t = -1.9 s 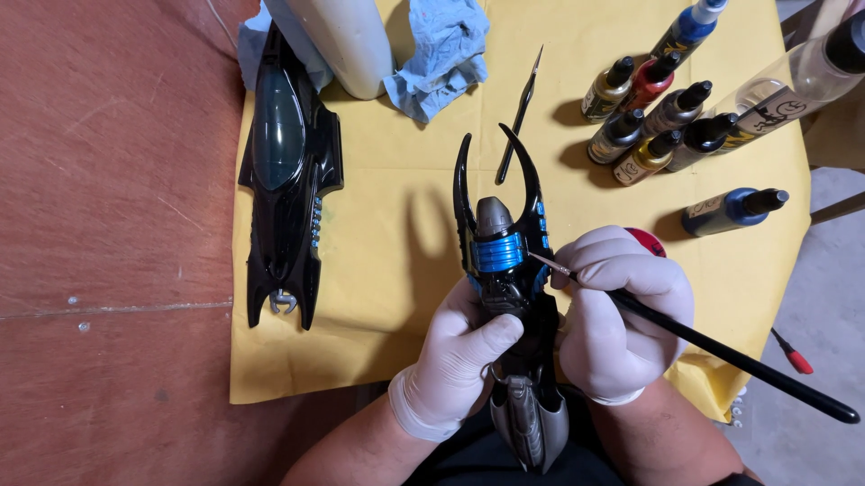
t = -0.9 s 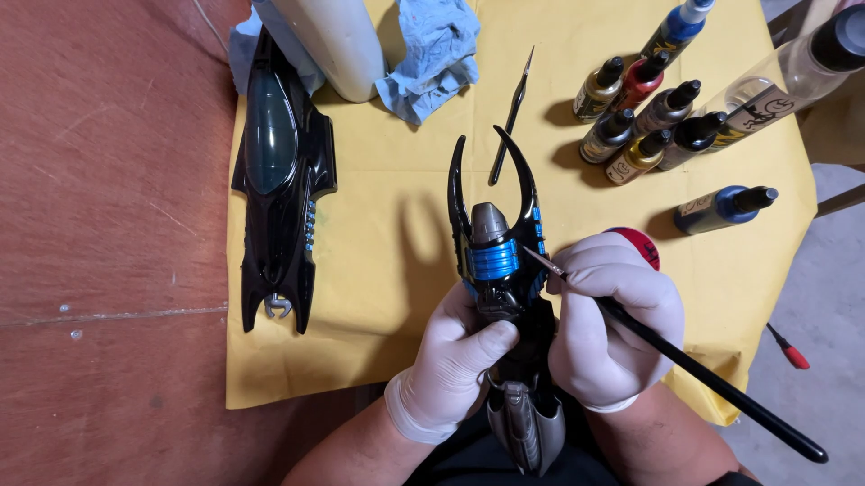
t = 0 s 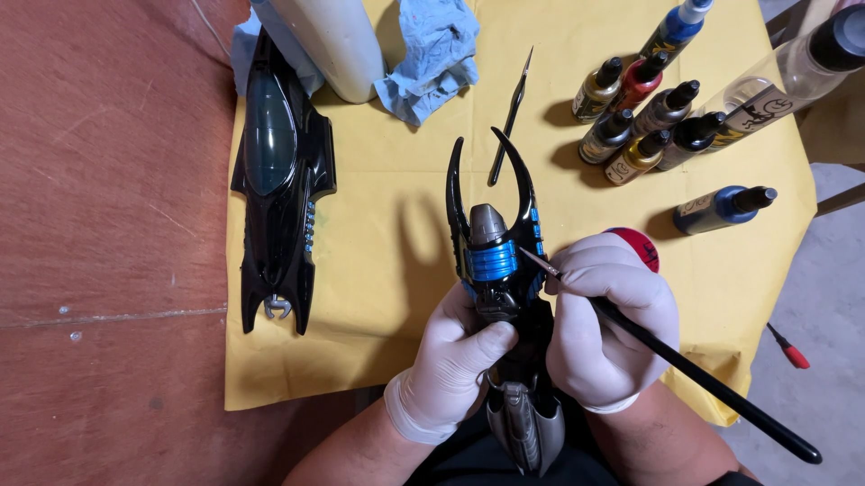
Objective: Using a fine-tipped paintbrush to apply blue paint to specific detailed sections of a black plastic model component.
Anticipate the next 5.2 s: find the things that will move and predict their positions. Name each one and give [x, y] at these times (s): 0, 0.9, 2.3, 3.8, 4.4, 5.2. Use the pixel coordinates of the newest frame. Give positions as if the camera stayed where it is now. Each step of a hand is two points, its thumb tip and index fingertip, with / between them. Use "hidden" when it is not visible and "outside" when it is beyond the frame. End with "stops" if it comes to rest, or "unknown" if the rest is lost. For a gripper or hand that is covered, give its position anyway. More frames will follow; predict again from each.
black pronged model part with blue details: [500, 298] [500, 298] [499, 298] [503, 300] [503, 307] [427, 311]
long black fine-tipped paintbrush: [668, 352] [665, 353] [666, 352] [678, 365] [686, 389] [664, 408]
left hand: [513, 327]/[513, 283] [513, 325]/[513, 287] [512, 324]/[513, 285] [512, 328]/[516, 286] [498, 336]/[518, 294] [428, 351]/[473, 336]
right hand: [574, 279]/[574, 286] [570, 281]/[572, 287] [570, 283]/[571, 286] [577, 292]/[584, 297] [587, 325]/[600, 328] [610, 392]/[612, 375]

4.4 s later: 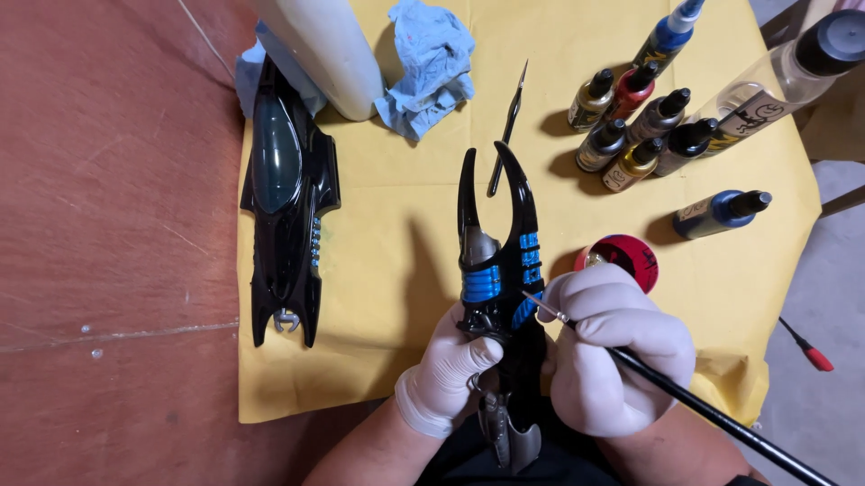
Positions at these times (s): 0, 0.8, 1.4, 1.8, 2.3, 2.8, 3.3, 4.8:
black pronged model part with blue details: [503, 315] [428, 321] [340, 353] [351, 368] [344, 362] [389, 299] [398, 280] [377, 334]
long black fine-tipped paintbrush: [679, 393] [659, 412] [592, 394] [615, 386] [618, 389] [617, 392] stops
left hand: [499, 343]/[518, 301] [430, 360]/[475, 344] [338, 387]/[352, 331] [360, 394]/[360, 329] [341, 397]/[373, 349] [407, 325]/[391, 287] [419, 298]/[397, 283] [361, 356]/[390, 330]
right hand: [581, 331]/[593, 334] [605, 397]/[607, 380] [564, 388]/[560, 374] [564, 372]/[560, 358] [560, 367]/[556, 357] [560, 373]/[553, 360] [561, 377]/[553, 363] [571, 386]/[567, 367]

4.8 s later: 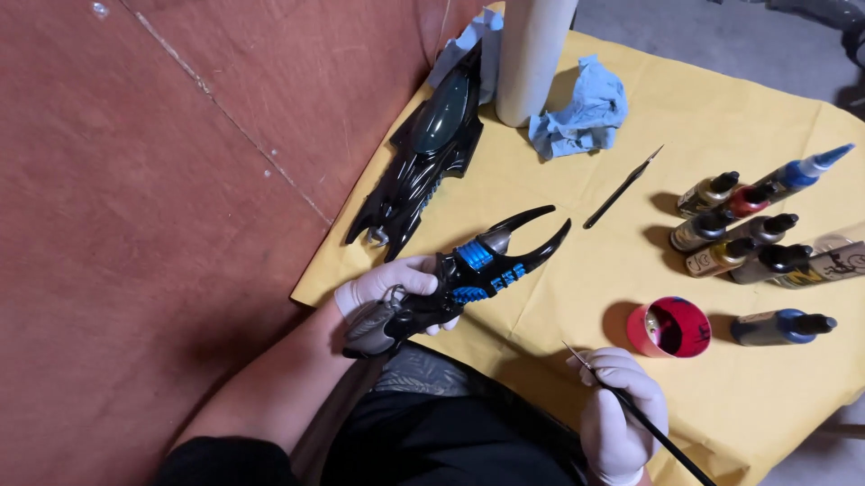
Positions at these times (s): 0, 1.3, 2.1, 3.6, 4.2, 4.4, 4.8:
black pronged model part with blue details: [453, 281] [458, 284] [516, 253] [540, 258] stops
long black fine-tipped paintbrush: [643, 420] [635, 420] [795, 407] [670, 325] [661, 306] [667, 311] [660, 312]
left hand: [435, 289]/[461, 286] [432, 293]/[462, 296] [531, 274]/[542, 246] [542, 283]/[512, 256] [535, 281]/[514, 242] stops
right hand: [600, 393]/[602, 379] [596, 390]/[594, 375] [748, 368]/[749, 365] [633, 298]/[656, 292] [626, 271]/[637, 267] [625, 275]/[638, 271] [618, 278]/[627, 271]

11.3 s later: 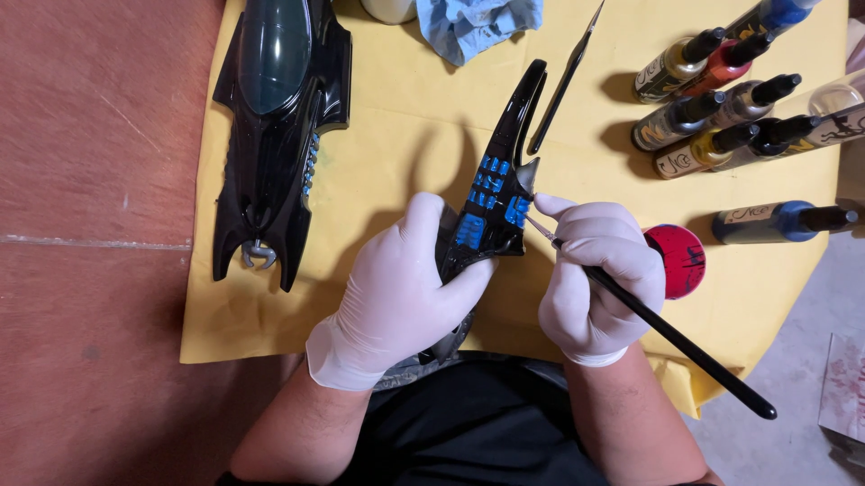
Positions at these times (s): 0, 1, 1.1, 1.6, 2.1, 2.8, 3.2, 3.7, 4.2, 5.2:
black pronged model part with blue details: [482, 227] [482, 227] [481, 228] [481, 227] [482, 226] [484, 233] [468, 224] [472, 221] [467, 239] [471, 249]
long black fine-tipped paintbrush: [647, 315] [649, 315] [649, 315] [649, 315] [652, 315] [797, 336] [725, 302] [765, 358] [584, 374] [588, 392]
left hand: [486, 263]/[442, 234] [485, 264]/[443, 235] [485, 263]/[443, 234] [486, 264]/[442, 235] [486, 264]/[442, 233] [506, 261]/[496, 204] [499, 255]/[490, 196] [509, 248]/[489, 199] [529, 261]/[503, 222] [468, 239]/[492, 233]
right hand: [574, 249]/[573, 255] [573, 250]/[575, 255] [576, 251]/[575, 256] [572, 251]/[575, 256] [576, 251]/[581, 256] [727, 292]/[726, 289] [684, 274]/[692, 261] [753, 389]/[772, 359] [533, 339]/[564, 320] [539, 348]/[551, 348]

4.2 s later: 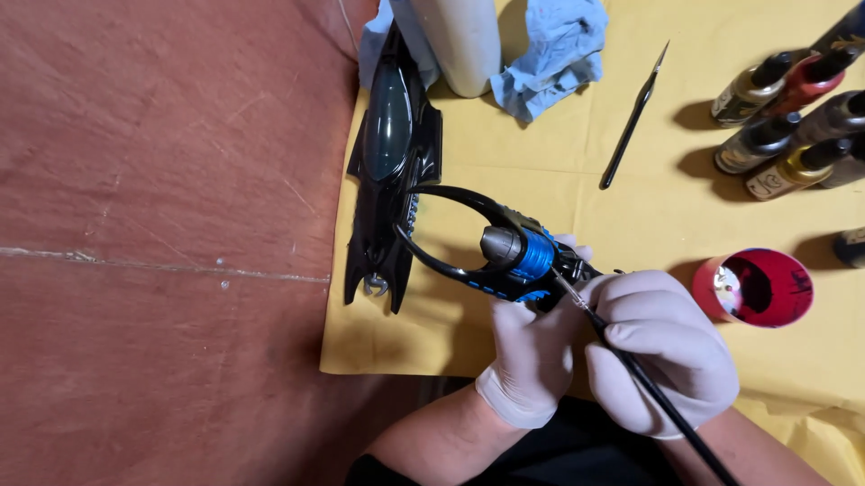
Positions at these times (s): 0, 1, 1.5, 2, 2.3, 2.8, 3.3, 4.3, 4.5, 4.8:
long black fine-tipped paintbrush: [646, 383] [644, 396] [625, 392] [619, 394] [618, 393] [622, 392] stops
left hand: [599, 284]/[574, 250] [541, 266]/[564, 260] [601, 289]/[559, 256] [597, 285]/[557, 256] [598, 286]/[556, 255] [598, 284]/[557, 258] [598, 281]/[558, 257] [598, 282]/[558, 256] [514, 258]/[556, 256] [515, 257]/[555, 255]
right hand: [596, 351]/[622, 332] [597, 356]/[606, 355] [581, 347]/[592, 349] [570, 355]/[584, 350] [571, 347]/[582, 348] [577, 350]/[585, 348] stops

